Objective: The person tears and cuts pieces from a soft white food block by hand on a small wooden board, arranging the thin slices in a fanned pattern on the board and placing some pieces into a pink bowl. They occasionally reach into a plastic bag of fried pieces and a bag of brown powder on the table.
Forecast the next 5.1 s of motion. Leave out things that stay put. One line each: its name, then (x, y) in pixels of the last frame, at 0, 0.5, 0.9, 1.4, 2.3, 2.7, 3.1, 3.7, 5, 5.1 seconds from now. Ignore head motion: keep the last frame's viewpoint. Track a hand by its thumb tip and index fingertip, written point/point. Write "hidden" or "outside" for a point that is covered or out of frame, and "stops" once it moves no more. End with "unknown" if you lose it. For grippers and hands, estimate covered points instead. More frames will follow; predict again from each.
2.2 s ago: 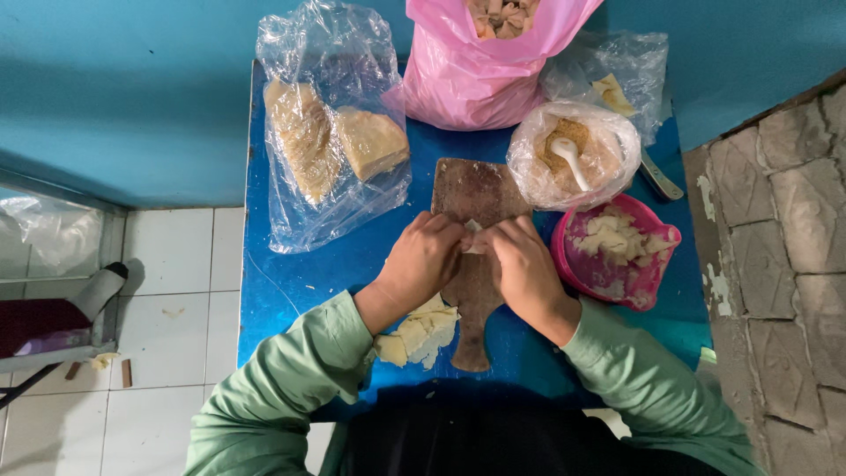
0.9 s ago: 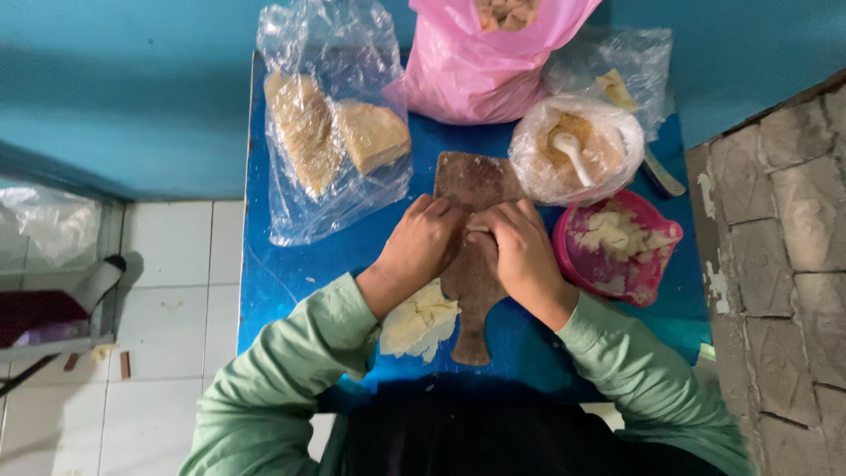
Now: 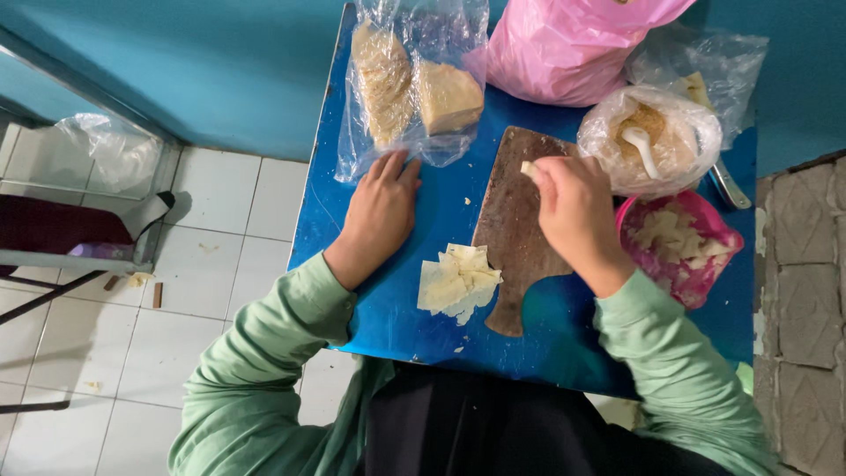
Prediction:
small rolled pastry wrapper: (530, 169) outside hidden hidden hidden hidden hidden hidden hidden hidden
clear plastic bag of wrapper stacks: (411, 86) (418, 60) (417, 54) (395, 107) (414, 101) (420, 106) (401, 112) stops
wedge-shaped stack of wrappers: (382, 85) (380, 61) (379, 70) (376, 135) (403, 134) (408, 149) stops
thin stack of pale wrapper sheets: hidden hidden hidden hidden hidden (431, 122) (524, 211) (590, 254) (579, 197) (534, 206)
small wooden cutting board: (526, 219) (526, 219) (526, 219) (526, 219) (526, 219) (526, 219) (526, 219) (533, 221) (533, 244) (533, 244)
left hand: (416, 183)/(418, 158) (389, 131)/(410, 86) (388, 114)/(385, 100) (327, 113)/(287, 93) (362, 122)/(311, 81) (343, 112)/(284, 85) (337, 125)/(288, 89) (520, 260)/(540, 215) (525, 205)/(553, 209) (501, 180)/(552, 198)
right hand: (533, 172)/(534, 165) outside (420, 165)/(405, 139) (417, 149)/(387, 107) (411, 150)/(406, 118) (452, 133)/(451, 124) (566, 209)/(553, 201) (633, 226)/(600, 219) (593, 187)/(601, 176) (526, 231)/(552, 200)

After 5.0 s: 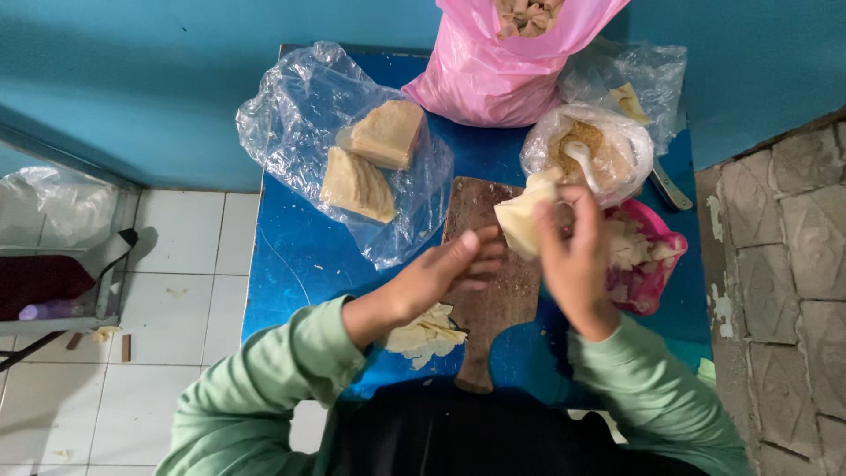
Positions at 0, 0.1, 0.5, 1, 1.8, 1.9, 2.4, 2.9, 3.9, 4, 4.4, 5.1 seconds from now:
thin stack of pale wrapper sheets: (526, 218) (484, 231) (472, 232) (472, 231) (432, 223) (432, 220) (422, 209) (425, 202) (442, 202) (433, 198) (440, 203) (469, 220)
single thin wrapper sheet: hidden hidden hidden (515, 219) (480, 212) (479, 210) (475, 199) hidden hidden hidden hidden hidden
left hand: (471, 235)/(503, 232) (449, 208)/(503, 219) (440, 214)/(484, 218) (449, 223)/(472, 207) (417, 234)/(422, 203) (414, 232)/(419, 202) (388, 213)/(414, 191) (386, 203)/(419, 185) (405, 201)/(431, 176) (399, 201)/(423, 174) (405, 209)/(433, 178) (458, 230)/(462, 190)
right hand: (537, 208)/(546, 196) (478, 258)/(500, 225) (479, 254)/(486, 229) (537, 225)/(525, 209) (497, 238)/(497, 223) (491, 236)/(492, 217) (481, 204)/(480, 183) (505, 214)/(509, 206) (529, 205)/(529, 197) (502, 220)/(502, 212) (471, 252)/(478, 233) (503, 223)/(494, 222)

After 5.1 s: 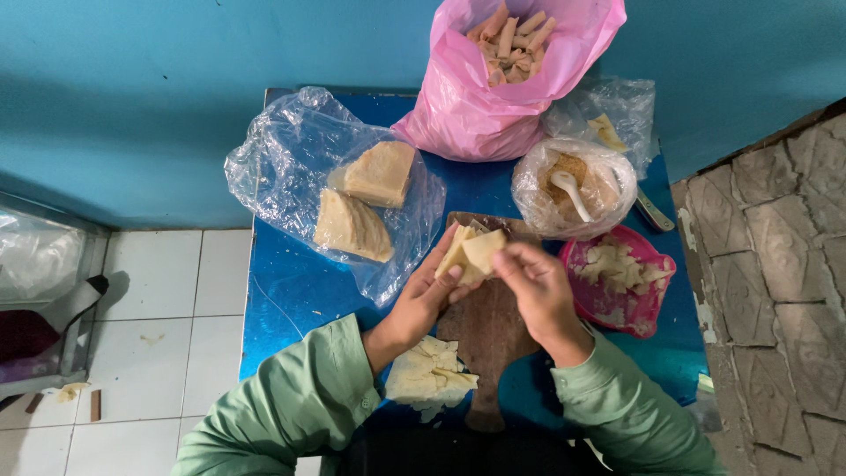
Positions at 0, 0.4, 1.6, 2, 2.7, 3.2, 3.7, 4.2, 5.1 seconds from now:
thin stack of pale wrapper sheets: (465, 254) (432, 235) (458, 248) (467, 257) (460, 253) (443, 239) (450, 243) (462, 252) (448, 243)
left hand: (456, 266)/(455, 224) (420, 246)/(414, 210) (435, 253)/(443, 219) (457, 280)/(463, 235) (440, 266)/(442, 224) (426, 258)/(422, 216) (434, 259)/(431, 216) (450, 265)/(447, 223) (434, 254)/(429, 217)
right hand: (499, 256)/(490, 255) (490, 270)/(492, 267) (508, 256)/(508, 247) (473, 283)/(478, 269) (523, 252)/(518, 244) (482, 289)/(485, 282) (487, 289)/(494, 278) (476, 290)/(488, 270) (487, 301)/(495, 301)

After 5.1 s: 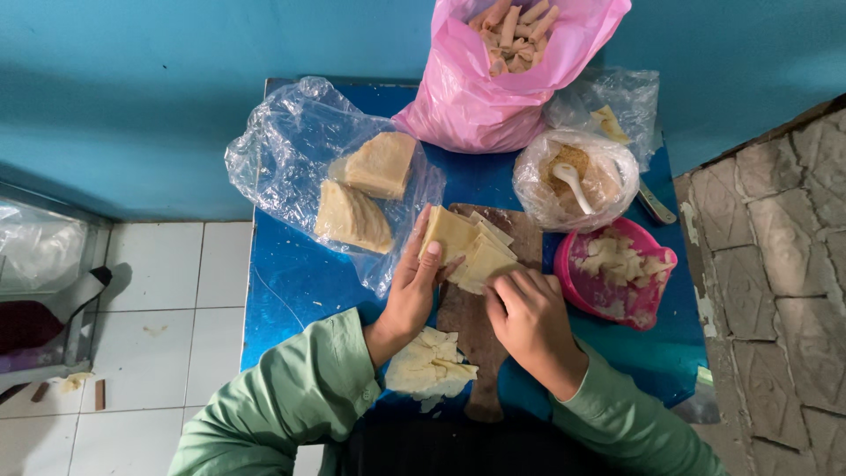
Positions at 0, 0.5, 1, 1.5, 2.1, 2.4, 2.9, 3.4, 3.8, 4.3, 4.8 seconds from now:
thin stack of pale wrapper sheets: (448, 234) (468, 248) (481, 263) (483, 267) (445, 234) (448, 235) (452, 238) (483, 269) (482, 276) (485, 297) (466, 326)
left hand: (433, 246)/(429, 209) (448, 254)/(453, 218) (472, 287)/(476, 234) (462, 274)/(476, 239) (421, 243)/(423, 210) (422, 245)/(425, 210) (428, 246)/(431, 211) (462, 275)/(469, 235) (463, 273)/(477, 240) (476, 297)/(483, 256) (469, 346)/(452, 293)
right hand: (487, 292)/(494, 292) (473, 304)/(487, 286) (497, 278)/(498, 274) (501, 279)/(501, 276) (498, 302)/(497, 297) (546, 270)/(543, 264) (498, 303)/(495, 298) (496, 280)/(513, 261) (523, 283)/(516, 264) (501, 321)/(509, 305) (533, 317)/(529, 307)

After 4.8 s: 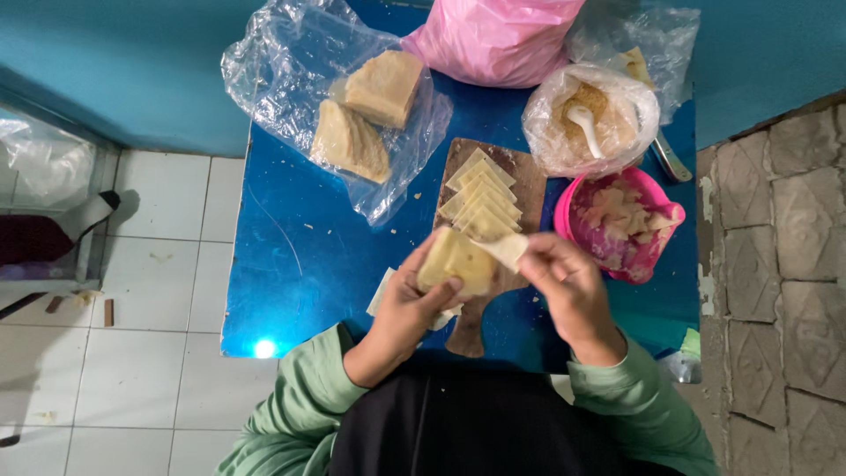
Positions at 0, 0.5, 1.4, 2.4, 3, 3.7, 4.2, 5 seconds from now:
thin stack of pale wrapper sheets: (456, 263) (423, 255) (450, 268) (424, 255) (448, 264) (425, 258) (427, 257) (458, 275)
left hand: (457, 281)/(446, 230) (426, 268)/(408, 223) (440, 284)/(437, 238) (414, 266)/(406, 225) (430, 286)/(432, 237) (412, 277)/(407, 228) (412, 278)/(409, 226) (457, 300)/(453, 248)
right hand: (525, 259)/(522, 249) (487, 260)/(491, 250) (484, 268)/(490, 253) (489, 271)/(490, 261) (472, 287)/(480, 265) (532, 260)/(534, 250) (475, 293)/(477, 280) (469, 308)/(473, 287)

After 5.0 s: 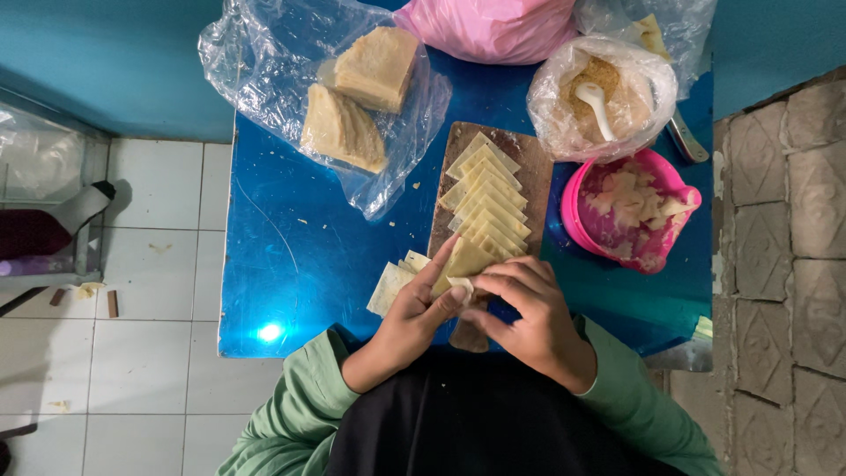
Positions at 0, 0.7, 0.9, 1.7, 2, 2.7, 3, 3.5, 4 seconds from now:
thin stack of pale wrapper sheets: (461, 266) (384, 263) (411, 292) (416, 287) (414, 296) (406, 308) (394, 298) (375, 281) (375, 281)
left hand: (461, 293)/(456, 238) (371, 264)/(381, 232) (394, 301)/(407, 269) (430, 307)/(426, 246) (423, 313)/(427, 259) (419, 325)/(437, 267) (487, 312)/(485, 237) (489, 324)/(503, 209) (482, 323)/(490, 208)
right hand: (474, 302)/(478, 280) (499, 291)/(505, 285) (488, 298)/(492, 290) (621, 266)/(647, 220) (592, 281)/(622, 215) (573, 269)/(599, 199) (571, 260)/(607, 210) (594, 265)/(635, 238) (595, 260)/(639, 198)

